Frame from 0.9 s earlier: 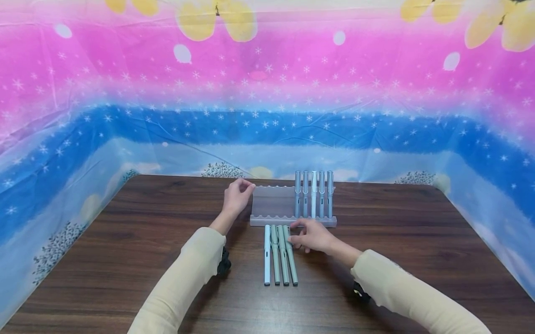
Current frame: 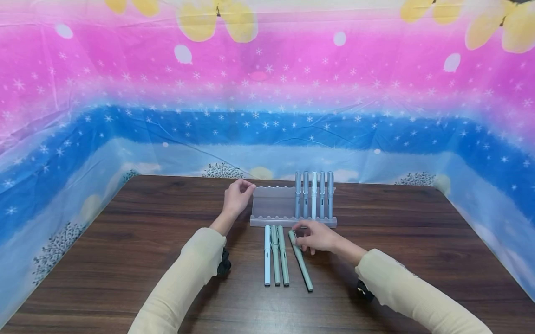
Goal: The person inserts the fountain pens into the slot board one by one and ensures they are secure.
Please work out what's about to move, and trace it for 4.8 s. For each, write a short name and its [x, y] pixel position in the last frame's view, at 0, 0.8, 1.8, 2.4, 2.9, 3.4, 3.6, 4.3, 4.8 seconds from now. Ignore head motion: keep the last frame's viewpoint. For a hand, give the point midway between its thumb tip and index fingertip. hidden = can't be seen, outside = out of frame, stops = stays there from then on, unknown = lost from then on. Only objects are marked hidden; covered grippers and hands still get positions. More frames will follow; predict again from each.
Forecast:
green fountain pen: [301, 261] [302, 264] [307, 256] [309, 243] [308, 233] [305, 223] [303, 218] [302, 207] [298, 200]
right hand: [287, 232] [283, 237] [288, 226] [293, 212] [295, 203] [294, 196] [293, 193] [293, 182] [291, 176]

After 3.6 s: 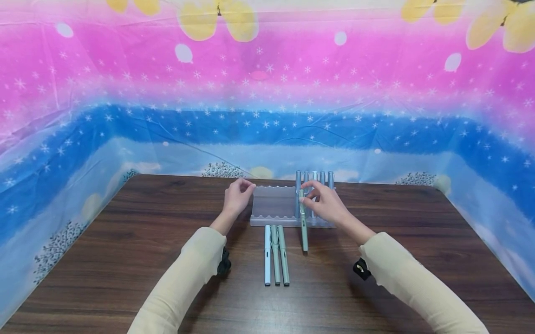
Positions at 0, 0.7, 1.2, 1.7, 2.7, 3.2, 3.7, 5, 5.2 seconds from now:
green fountain pen: [303, 218] [302, 206] [298, 200] [295, 193] [291, 194] stops
right hand: [294, 192] [294, 181] [291, 176] [289, 169] [286, 174] stops

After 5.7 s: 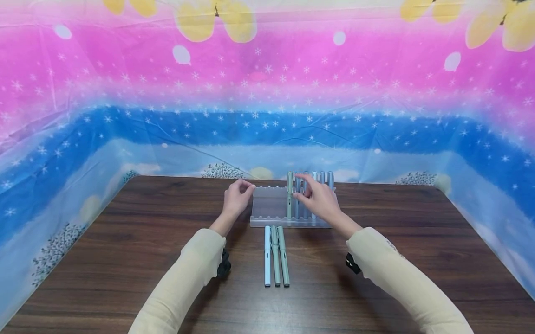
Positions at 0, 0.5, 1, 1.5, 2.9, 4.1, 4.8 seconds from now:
green fountain pen: [283, 256] [283, 256] [283, 256] [283, 256] [283, 256] [296, 256] [299, 257]
right hand: [288, 183] [292, 194] [294, 203] [294, 211] [278, 227] [278, 232] [277, 233]

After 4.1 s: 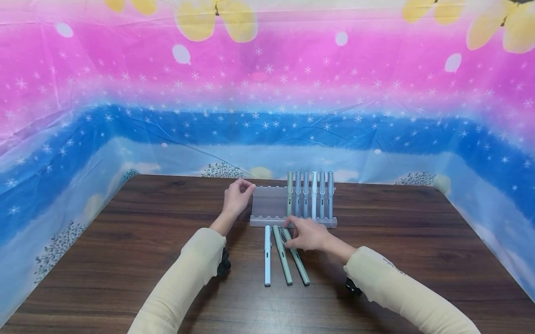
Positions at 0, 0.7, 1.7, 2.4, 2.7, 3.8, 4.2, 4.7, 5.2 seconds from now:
green fountain pen: [296, 256] [299, 257] [298, 251] [296, 238] [295, 230] [290, 200] [288, 194] stops
right hand: [279, 232] [277, 233] [283, 224] [283, 210] [284, 204] [284, 179] [283, 173] [280, 173] [279, 177]

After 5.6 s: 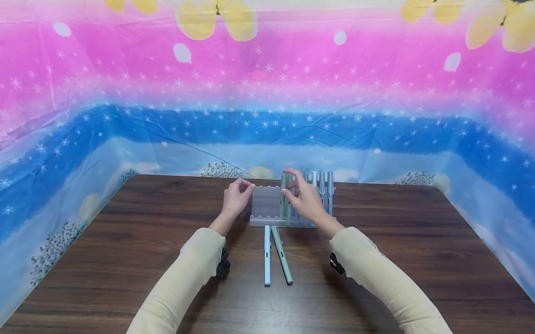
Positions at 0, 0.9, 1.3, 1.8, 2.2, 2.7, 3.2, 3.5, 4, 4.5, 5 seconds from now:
right hand: [277, 179] [276, 180] [277, 178] [276, 177] [276, 177] [276, 178] [277, 178] [279, 186] [282, 196] [286, 208] [285, 217]

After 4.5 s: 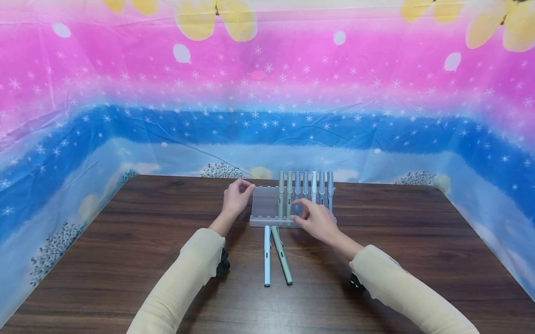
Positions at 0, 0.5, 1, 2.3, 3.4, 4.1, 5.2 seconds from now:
green fountain pen: [282, 254] [282, 254] [282, 254] [285, 258] [292, 262] [297, 261] [290, 235]
right hand: [286, 208] [285, 217] [280, 226] [275, 231] [273, 237] [275, 232] [277, 205]

